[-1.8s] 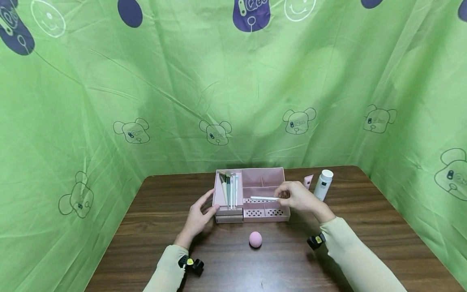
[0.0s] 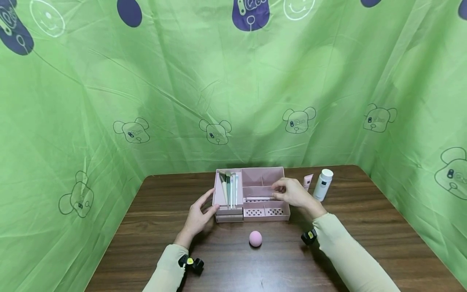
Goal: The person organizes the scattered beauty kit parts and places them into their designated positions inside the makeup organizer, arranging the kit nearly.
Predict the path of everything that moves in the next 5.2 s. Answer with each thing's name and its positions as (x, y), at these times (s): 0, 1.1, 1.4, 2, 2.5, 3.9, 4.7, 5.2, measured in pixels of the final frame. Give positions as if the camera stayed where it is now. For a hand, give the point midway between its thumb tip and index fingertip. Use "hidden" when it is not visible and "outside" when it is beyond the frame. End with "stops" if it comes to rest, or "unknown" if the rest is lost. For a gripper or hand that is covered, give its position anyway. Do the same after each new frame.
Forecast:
pink makeup sponge: (255, 238) (255, 238) (255, 238) (255, 238) (255, 238) (255, 238) (255, 234) (256, 228)
right hand: (272, 193) (266, 205) (263, 209) (258, 218) (255, 227) (253, 241) (253, 237) (254, 229)

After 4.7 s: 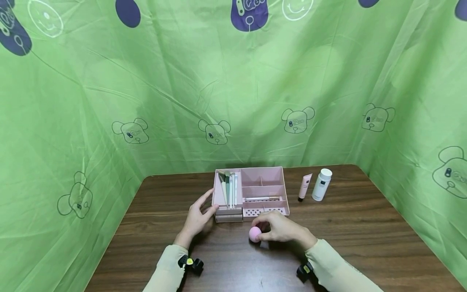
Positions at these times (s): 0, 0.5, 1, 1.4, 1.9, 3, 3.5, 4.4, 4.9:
pink makeup sponge: (255, 234) (255, 228) (255, 215) (256, 208) stops
right hand: (253, 236) (253, 229) (253, 216) (254, 210) (256, 207) (269, 197) (283, 186) (304, 170) (308, 170)

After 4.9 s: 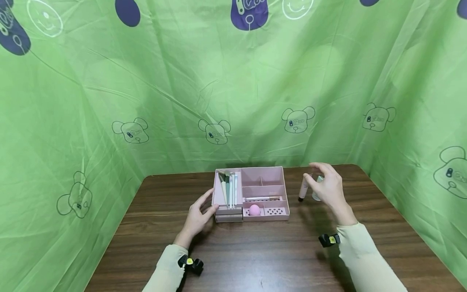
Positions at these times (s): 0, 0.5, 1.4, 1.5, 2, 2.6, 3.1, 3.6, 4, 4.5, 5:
pink cosmetic tube: (304, 188) (304, 188) (303, 187) (303, 187) (304, 186) (303, 187) (299, 175) (293, 171) (285, 166) (275, 163) (266, 159)
right hand: (308, 170) (310, 172) (308, 177) (308, 177) (307, 181) (306, 183) (302, 171) (296, 165) (288, 160) (278, 157) (268, 154)

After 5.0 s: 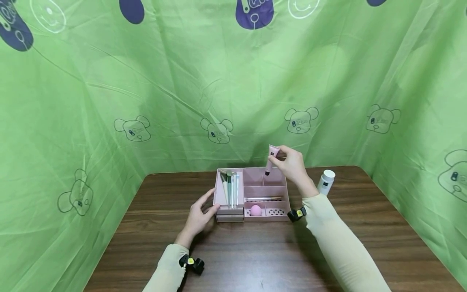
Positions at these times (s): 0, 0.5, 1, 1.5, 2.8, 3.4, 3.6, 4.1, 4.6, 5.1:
pink cosmetic tube: (271, 160) (263, 159) (261, 161) (261, 164) (261, 174) (261, 179) stops
right hand: (271, 154) (262, 154) (260, 156) (260, 159) (259, 171) (257, 179) (257, 179) (259, 175) (265, 173) (280, 165)

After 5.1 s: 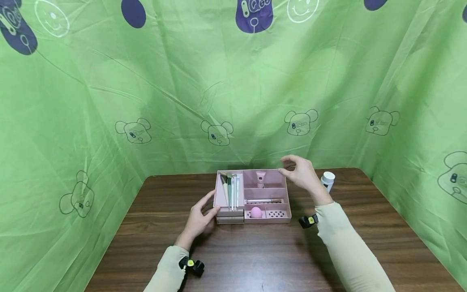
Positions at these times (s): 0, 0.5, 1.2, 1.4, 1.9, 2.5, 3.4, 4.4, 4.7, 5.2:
right hand: (279, 166) (291, 163) (310, 160) (315, 160) (324, 162) (330, 165) (331, 172) (327, 184) (327, 184) (325, 180)

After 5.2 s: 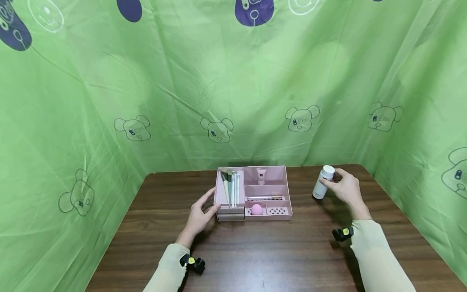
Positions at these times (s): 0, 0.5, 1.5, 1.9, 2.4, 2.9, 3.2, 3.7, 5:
white bottle: (323, 182) (316, 175) (299, 164) (290, 162) (283, 162) (280, 163) (280, 166) (282, 168) (281, 173)
right hand: (327, 177) (319, 170) (301, 158) (291, 157) (284, 156) (281, 159) (281, 160) (282, 163) (281, 169)

